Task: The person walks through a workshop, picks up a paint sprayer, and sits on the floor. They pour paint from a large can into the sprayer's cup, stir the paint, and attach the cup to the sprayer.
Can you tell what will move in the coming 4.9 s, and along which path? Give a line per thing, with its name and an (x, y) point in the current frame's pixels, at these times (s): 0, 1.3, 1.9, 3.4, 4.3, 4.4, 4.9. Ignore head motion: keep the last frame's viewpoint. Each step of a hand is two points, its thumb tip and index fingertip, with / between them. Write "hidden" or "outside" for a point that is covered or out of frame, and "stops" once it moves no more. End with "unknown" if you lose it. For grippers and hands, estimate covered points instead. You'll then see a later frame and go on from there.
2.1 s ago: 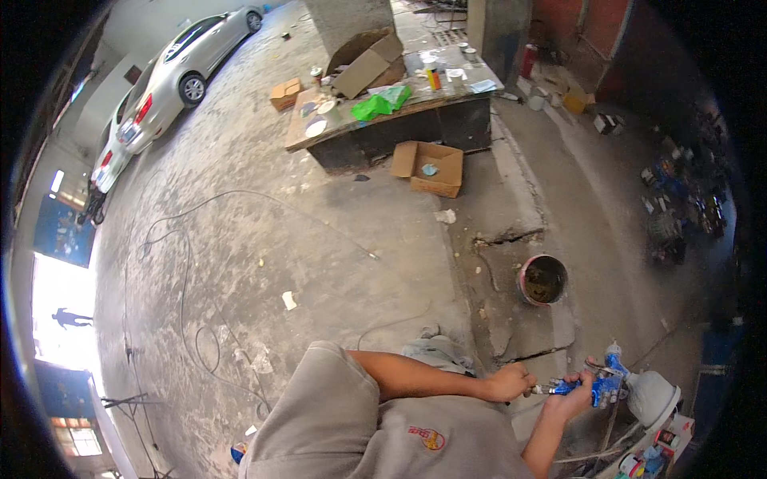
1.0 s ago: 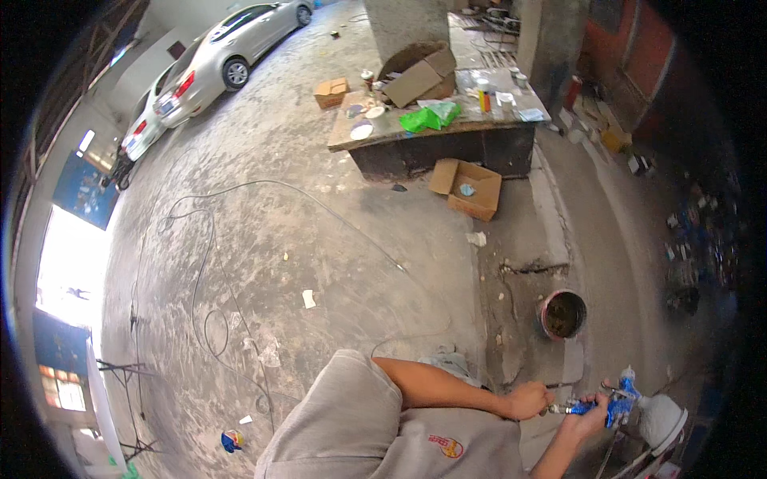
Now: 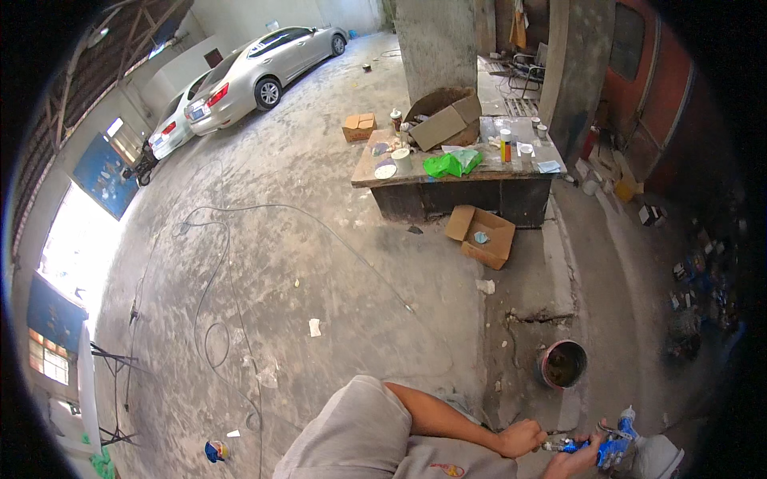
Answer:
blue spray gun with grey cup: (616, 447) (639, 431) (629, 438) (600, 396) (575, 461) (580, 460) (652, 405)
round grey sprayer cup lid: (672, 465) hidden hidden (665, 368) (598, 434) (601, 431) (664, 365)
left hand: (544, 436)/(528, 449) (562, 429)/(549, 436) (549, 427)/(534, 437) (373, 376)/(369, 376) (552, 428)/(548, 422) (572, 449)/(567, 443) (648, 424)/(645, 421)
right hand: (598, 435)/(605, 425) (623, 413)/(629, 403) (606, 422)/(616, 413) (572, 415)/(578, 404) outside/(563, 478) outside/(572, 476) (635, 423)/(647, 429)

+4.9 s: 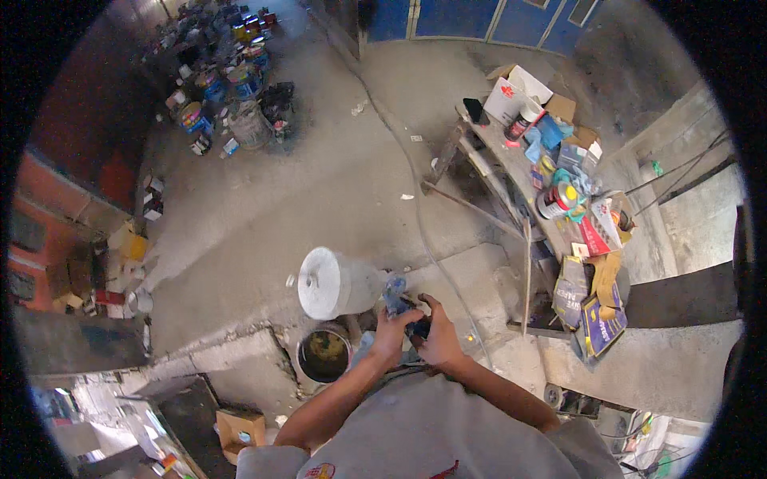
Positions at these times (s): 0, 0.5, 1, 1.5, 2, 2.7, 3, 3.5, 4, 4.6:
blue spray gun with grey cup: (386, 295) (342, 203) (338, 107) (394, 94) (397, 124) (383, 114) (362, 90) (350, 73) (400, 60) (382, 37)
round grey sprayer cup lid: (319, 284) (281, 206) (282, 120) (379, 106) (414, 122) (381, 96) (360, 71) (341, 55) (394, 53) (377, 33)
dark air hose: (401, 150) (401, 150) (401, 150) (401, 150) (401, 150) (363, 83) (373, 61) (359, 44) (341, 33) (319, 20)
left hand: (419, 311)/(412, 302) (370, 202)/(365, 199) (358, 104)/(356, 101) (386, 86)/(385, 92) (373, 112)/(372, 114) (363, 114)/(368, 114) (352, 90)/(355, 92) (336, 79)/(337, 82) (325, 49)/(324, 45) (295, 27)/(292, 27)
right hand: (414, 333)/(426, 294) (368, 235)/(375, 227) (356, 124)/(355, 122) (374, 101)/(379, 103) (381, 120)/(379, 123) (375, 115)/(381, 117) (360, 98)/(362, 100) (353, 86)/(357, 86) (396, 63)/(405, 66) (382, 40)/(381, 42)

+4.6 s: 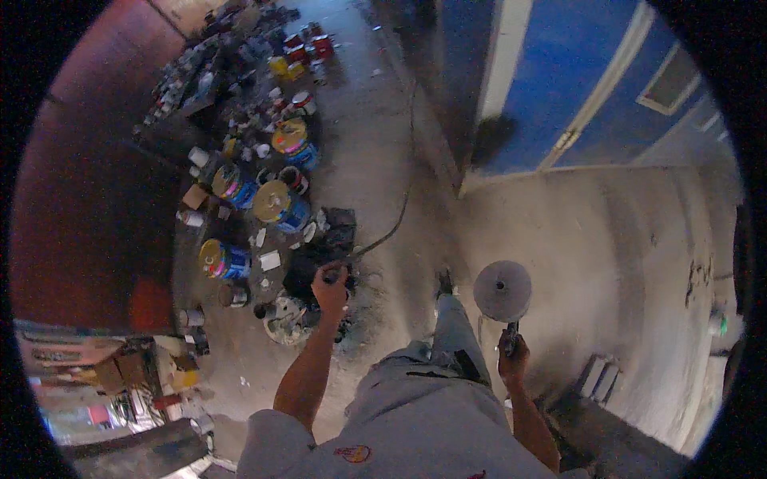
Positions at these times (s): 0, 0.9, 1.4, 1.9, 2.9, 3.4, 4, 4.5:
blue spray gun with grey cup: (508, 315) (443, 114) (404, 53) (394, 27) (320, 23) (293, 27) (282, 30) (266, 37)
round grey sprayer cup lid: (502, 289) (428, 97) (398, 41) (392, 18) (310, 22) (271, 44) (283, 23) (258, 28)
dark air hose: (389, 234) (351, 169) (340, 134) (386, 81) (359, 56) hidden hidden (340, 133)
left hand: (342, 268)/(336, 263) (278, 169)/(270, 173) (301, 75)/(295, 70) (335, 37)/(332, 34) (315, 12)/(314, 19) (300, 18)/(302, 19) (287, 28)/(280, 36) (281, 38)/(269, 48)
right hand: (507, 338)/(504, 334) (445, 127)/(444, 128) (398, 63)/(403, 68) (388, 37)/(393, 40) (329, 23)/(328, 23) (313, 25)/(307, 25) (286, 5)/(283, 4) (261, 22)/(250, 31)

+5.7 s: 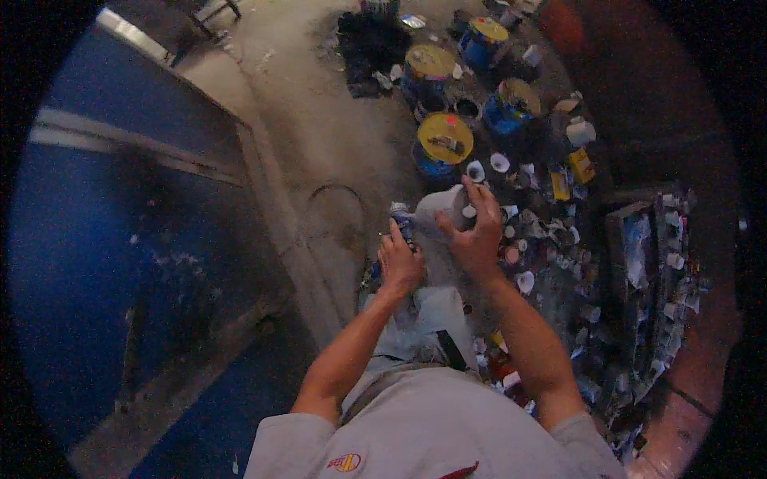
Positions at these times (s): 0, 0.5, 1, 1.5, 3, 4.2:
blue spray gun with grey cup: (416, 223) (433, 232) (411, 236) (408, 201) (381, 175) (389, 170)
round grey sprayer cup lid: (463, 208) (448, 228) (418, 231) (487, 203) hidden hidden
left hand: (421, 249)/(390, 221) (431, 249)/(431, 226) (417, 248)/(422, 226) (411, 215)/(411, 181) (393, 186)/(384, 172) (399, 178)/(384, 163)
right hand: (437, 219)/(465, 180) (428, 236)/(444, 217) (411, 243)/(408, 222) (475, 205)/(496, 200) (441, 116)/(447, 118) (445, 130)/(445, 126)

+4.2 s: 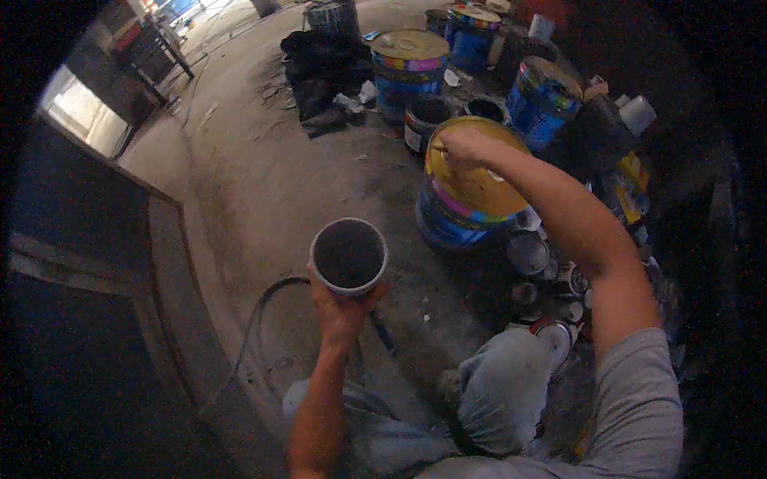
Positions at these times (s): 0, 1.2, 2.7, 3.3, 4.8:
blue spray gun with grey cup: (351, 266) (297, 315) (334, 321) (338, 322) (391, 374)
large blue paint can with yellow top: (470, 186) (393, 209) (368, 237) (377, 248) (463, 214)
left hand: (375, 281)/(339, 250) (311, 329)/(280, 293) (342, 333)/(316, 304) (349, 339)/(319, 313) (414, 378)/(350, 363)
right hand: (453, 158)/(450, 152) (380, 175)/(392, 188) (324, 283)/(338, 289) (338, 257)/(348, 267) (435, 184)/(414, 163)

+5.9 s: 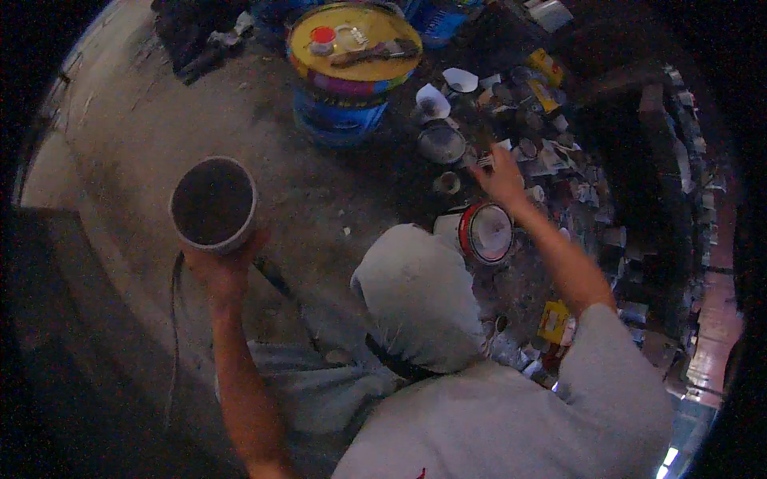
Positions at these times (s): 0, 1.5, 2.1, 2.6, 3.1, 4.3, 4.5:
blue spray gun with grey cup: (219, 216) (291, 194) (220, 184) (272, 95) (291, 121) (250, 155) (212, 155)
round grey sprayer cup lid: (489, 157) (309, 172) (190, 159) (237, 48) (257, 83) (217, 119) (172, 118)
left hand: (261, 244)/(224, 217) (313, 209)/(268, 172) (238, 171)/(196, 187) (171, 184)/(166, 198) (164, 207)/(166, 210) (147, 216)/(138, 224) (181, 186)/(154, 204)
right hand: (469, 165)/(491, 138) (285, 193)/(307, 139) (299, 243)/(286, 210) (288, 135)/(305, 134) (302, 153)/(321, 147) (277, 182)/(296, 175) (247, 197)/(266, 185)

